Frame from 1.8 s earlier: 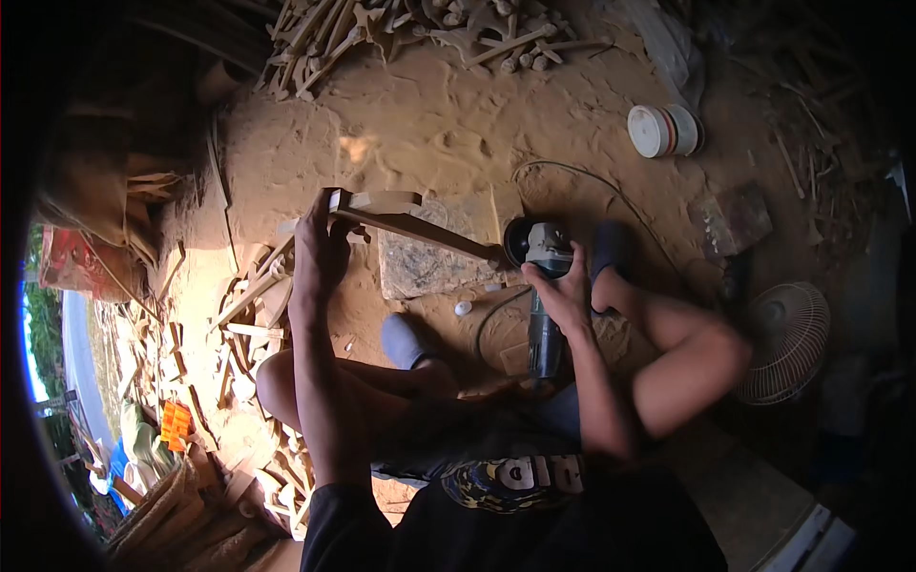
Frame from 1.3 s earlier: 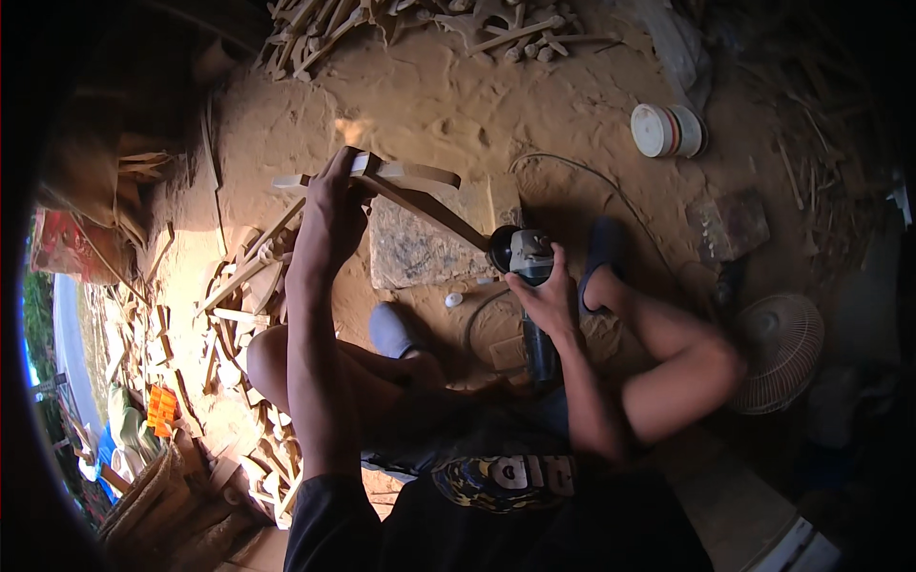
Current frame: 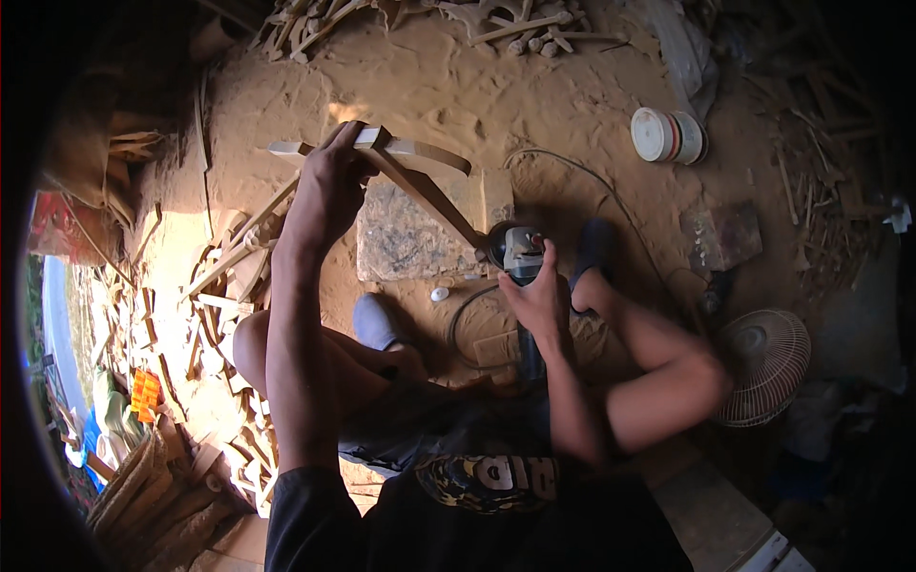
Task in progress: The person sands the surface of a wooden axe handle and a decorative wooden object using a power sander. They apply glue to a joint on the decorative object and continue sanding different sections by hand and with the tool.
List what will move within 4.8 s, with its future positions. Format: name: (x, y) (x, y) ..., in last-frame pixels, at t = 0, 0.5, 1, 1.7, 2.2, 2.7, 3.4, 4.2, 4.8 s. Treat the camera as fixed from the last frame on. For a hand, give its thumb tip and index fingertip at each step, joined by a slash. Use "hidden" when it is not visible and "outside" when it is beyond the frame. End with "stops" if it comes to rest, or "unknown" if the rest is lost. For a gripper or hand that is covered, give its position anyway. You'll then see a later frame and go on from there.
carved wooden axe: (404, 177) (392, 189) (383, 222) (384, 216) (390, 217) (379, 230) (383, 278) (379, 280) (367, 291)
angle grinder with sanding disc: (527, 286) (540, 280) (540, 278) (511, 276) (515, 276) (525, 276) (483, 277) (473, 276) (471, 270)
left hand: (368, 160)/(376, 136) (345, 178)/(329, 137) (336, 190)/(295, 200) (336, 187)/(295, 200) (341, 190)/(294, 199) (328, 203)/(299, 220) (323, 281)/(321, 288) (318, 285)/(316, 291) (310, 298)/(307, 302)
right hand: (502, 275)/(545, 240) (516, 268)/(563, 235) (519, 275)/(565, 239) (491, 277)/(529, 233) (498, 280)/(533, 233) (501, 270)/(547, 231) (459, 280)/(480, 219) (455, 283)/(469, 222) (460, 279)/(471, 222)

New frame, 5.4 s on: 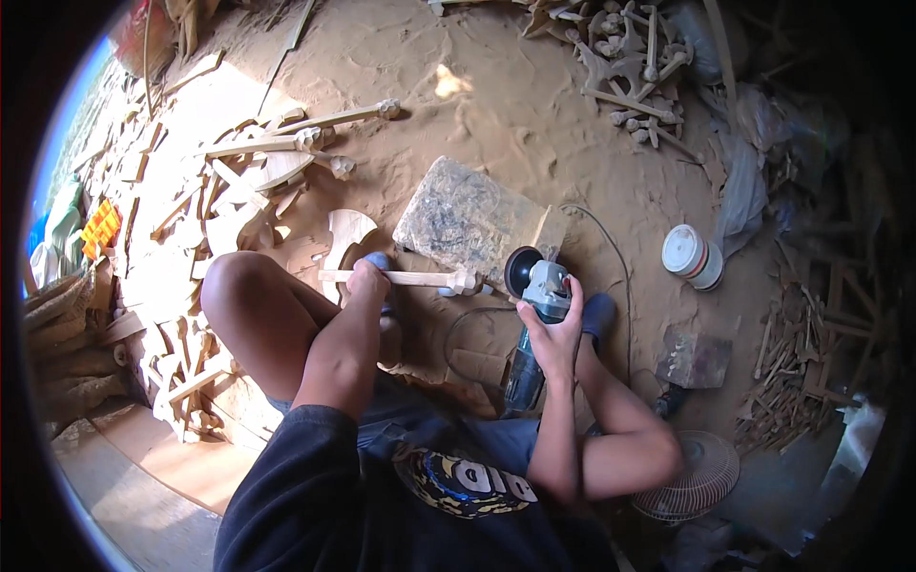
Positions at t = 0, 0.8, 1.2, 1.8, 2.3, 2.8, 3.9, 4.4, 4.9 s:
carved wooden axe: (394, 277) (348, 210) (354, 198) (375, 189) (382, 188) (408, 189) (421, 185) (419, 177) (384, 189)
angle grinder with sanding disc: (541, 313) (558, 309) (509, 302) (503, 302) (506, 303) (515, 301) (512, 301) (510, 300) (524, 301)
left hand: (361, 267)/(364, 270) (340, 188)/(345, 198) (354, 176)/(356, 182) (388, 167)/(388, 177) (396, 165)/(402, 183) (414, 168)/(427, 173) (431, 167)/(442, 176) (427, 162)/(437, 172) (390, 164)/(382, 182)
right hand: (523, 305)/(571, 278) (537, 300)/(591, 273) (489, 296)/(527, 255) (485, 300)/(521, 258) (488, 300)/(524, 258) (496, 292)/(536, 256) (493, 294)/(529, 258) (491, 292)/(527, 258) (508, 293)/(549, 258)

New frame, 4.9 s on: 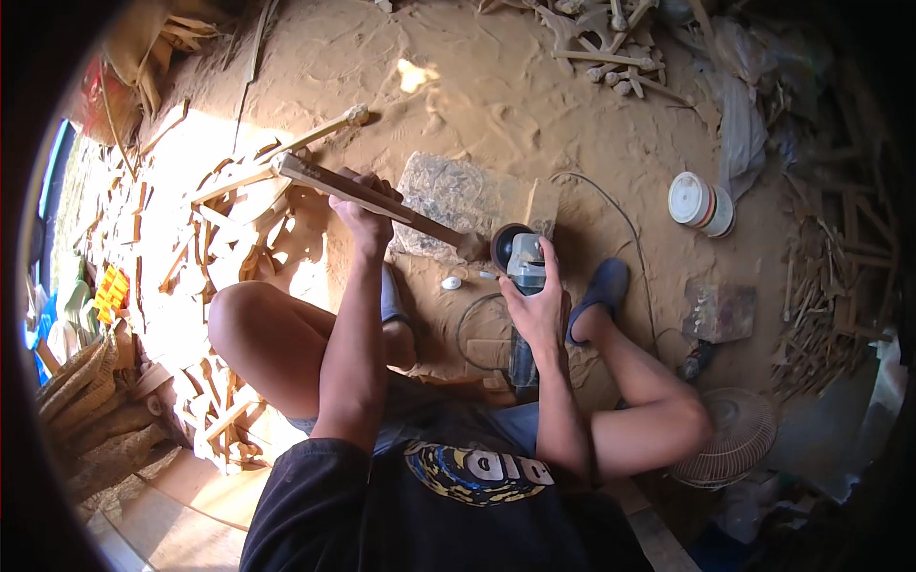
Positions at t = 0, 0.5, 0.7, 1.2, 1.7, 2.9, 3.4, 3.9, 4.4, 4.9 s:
carved wooden axe: (365, 199) (345, 192) (347, 186) (347, 199) (351, 190) (337, 202) (371, 259) (373, 260) stops
angle grinder with sanding disc: (527, 285) (521, 284) (523, 283) (515, 283) (505, 285) (508, 281) (531, 285) (525, 280) (511, 282) (495, 277)
left hand: (365, 173)/(362, 192) (368, 171)/(357, 191) (374, 169)/(360, 188) (350, 176)/(351, 194) (355, 174)/(352, 186) (333, 188)/(342, 189) (341, 250)/(350, 250) (361, 245)/(363, 243) (352, 254)/(353, 259) (350, 252)/(354, 260)
right hand: (509, 279)/(546, 236) (500, 278)/(530, 236) (502, 277)/(532, 236) (493, 281)/(528, 237) (489, 285)/(517, 238) (492, 282)/(520, 240) (510, 278)/(546, 234) (506, 278)/(546, 233) (491, 282)/(523, 233) (475, 278)/(497, 229)

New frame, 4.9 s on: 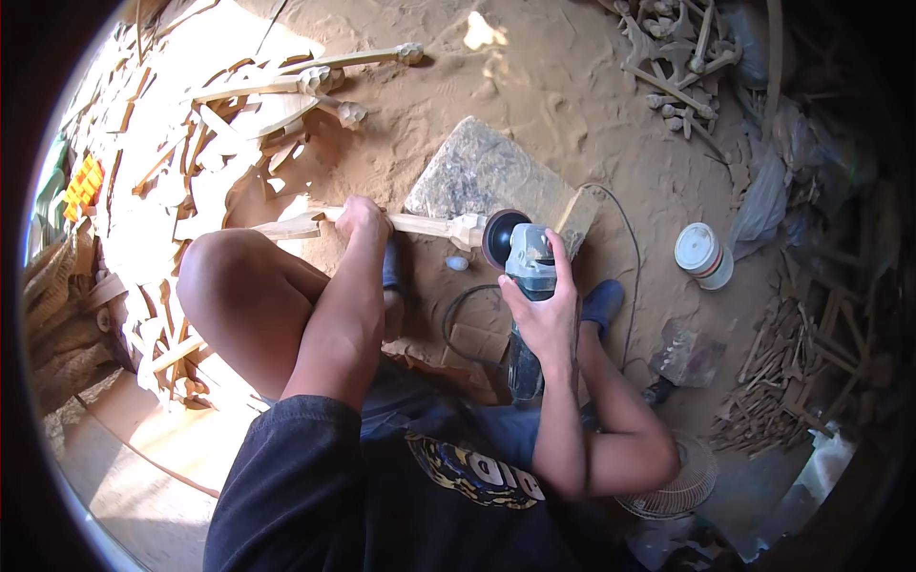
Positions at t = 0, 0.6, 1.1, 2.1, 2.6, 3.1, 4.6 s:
carved wooden axe: (376, 222) (388, 229) (362, 196) (377, 201) (377, 162) (425, 125) (414, 124)
angle grinder with sanding disc: (531, 286) (551, 294) (572, 297) (563, 298) (570, 313) (580, 320) (562, 330)
left hand: (357, 198)/(358, 208) (350, 216)/(362, 218) (323, 174)/(335, 187) (357, 173)/(369, 182) (356, 133)/(360, 140) (443, 133)/(424, 153) (456, 147)/(440, 163)
right hand: (509, 281)/(547, 236) (527, 285)/(574, 248) (554, 287)/(604, 257) (544, 292)/(596, 257) (549, 307)/(604, 279) (557, 317)/(623, 277) (531, 331)/(598, 273)

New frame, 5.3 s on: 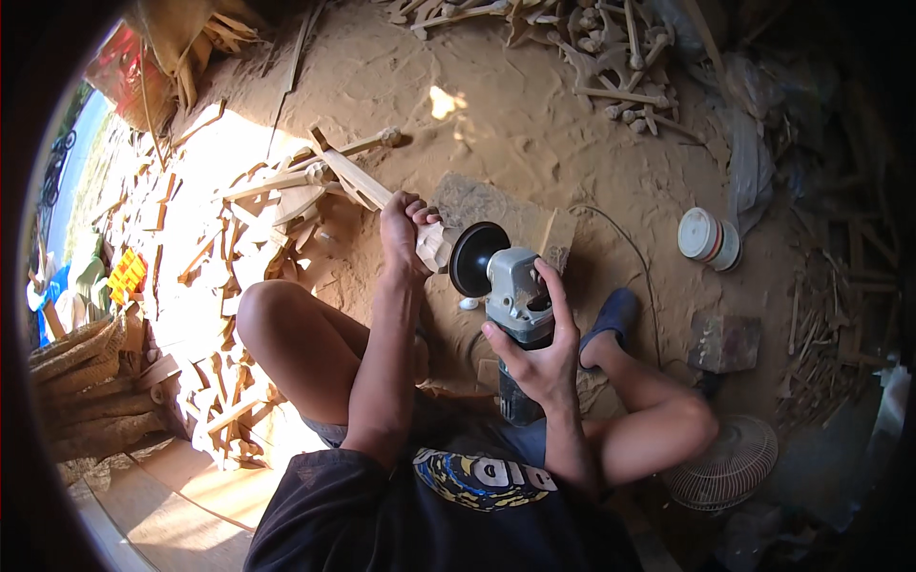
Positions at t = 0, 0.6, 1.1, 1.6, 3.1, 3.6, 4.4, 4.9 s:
carved wooden axe: (375, 193) (366, 208) (363, 232) (391, 223) (379, 226) (363, 214) (355, 191) (350, 211)
angle grinder with sanding disc: (521, 313) (536, 319) (545, 321) (553, 323) (523, 309) (527, 311) (534, 320) (535, 308)
left hand: (410, 192)/(404, 207) (388, 194)/(380, 212) (372, 218)/(382, 218) (406, 204)/(394, 227) (406, 212)/(398, 228) (394, 203)/(390, 220) (377, 188)/(371, 216) (373, 189)/(368, 205)
right hand: (495, 326)/(539, 260) (509, 315)/(563, 259) unknown

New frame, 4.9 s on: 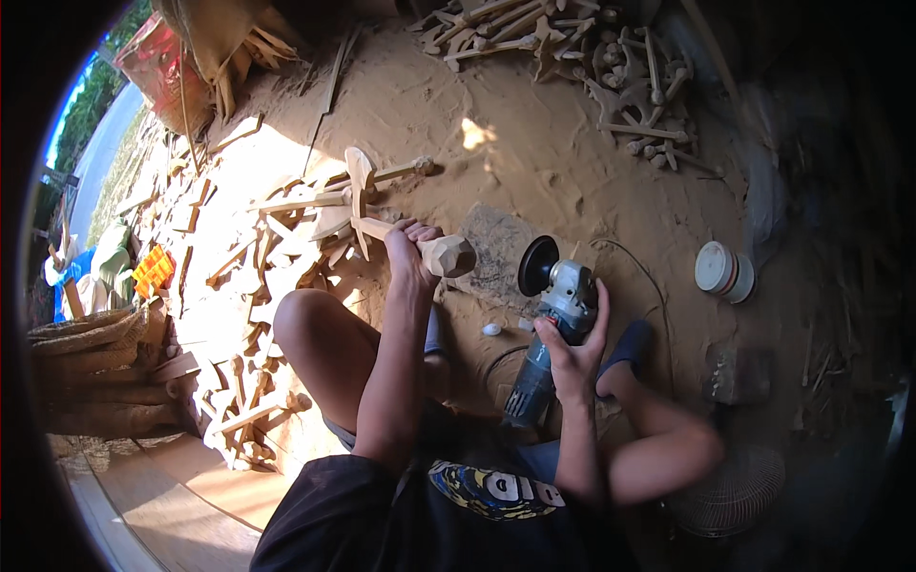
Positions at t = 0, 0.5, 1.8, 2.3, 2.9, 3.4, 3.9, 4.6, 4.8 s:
carved wooden axe: (386, 232) (349, 161) (336, 132) (357, 146) (368, 138) (375, 138) (372, 139) (378, 147) (386, 145)
angle grinder with sanding disc: (555, 325) (542, 300) (483, 220) stops
small white glue bottle: (491, 329) (491, 329) (491, 329) (491, 329) (491, 329) (491, 329) (491, 329) (476, 318) (511, 247)
left hand: (410, 212)/(404, 228) (370, 145)/(372, 154) (370, 112)/(378, 122) (382, 137)/(386, 142) (395, 128)/(401, 135) (401, 131)/(407, 136) (396, 131)/(410, 132) (407, 137)/(412, 142) (416, 137)/(422, 140)
right hand: (546, 322)/(583, 284) (567, 291)/(521, 286) (418, 283)/(418, 281) (413, 279)/(413, 278) (434, 184)/(428, 150) (426, 214)/(438, 144) (494, 357)/(508, 335) (469, 324)/(483, 308) (497, 258)/(508, 225)

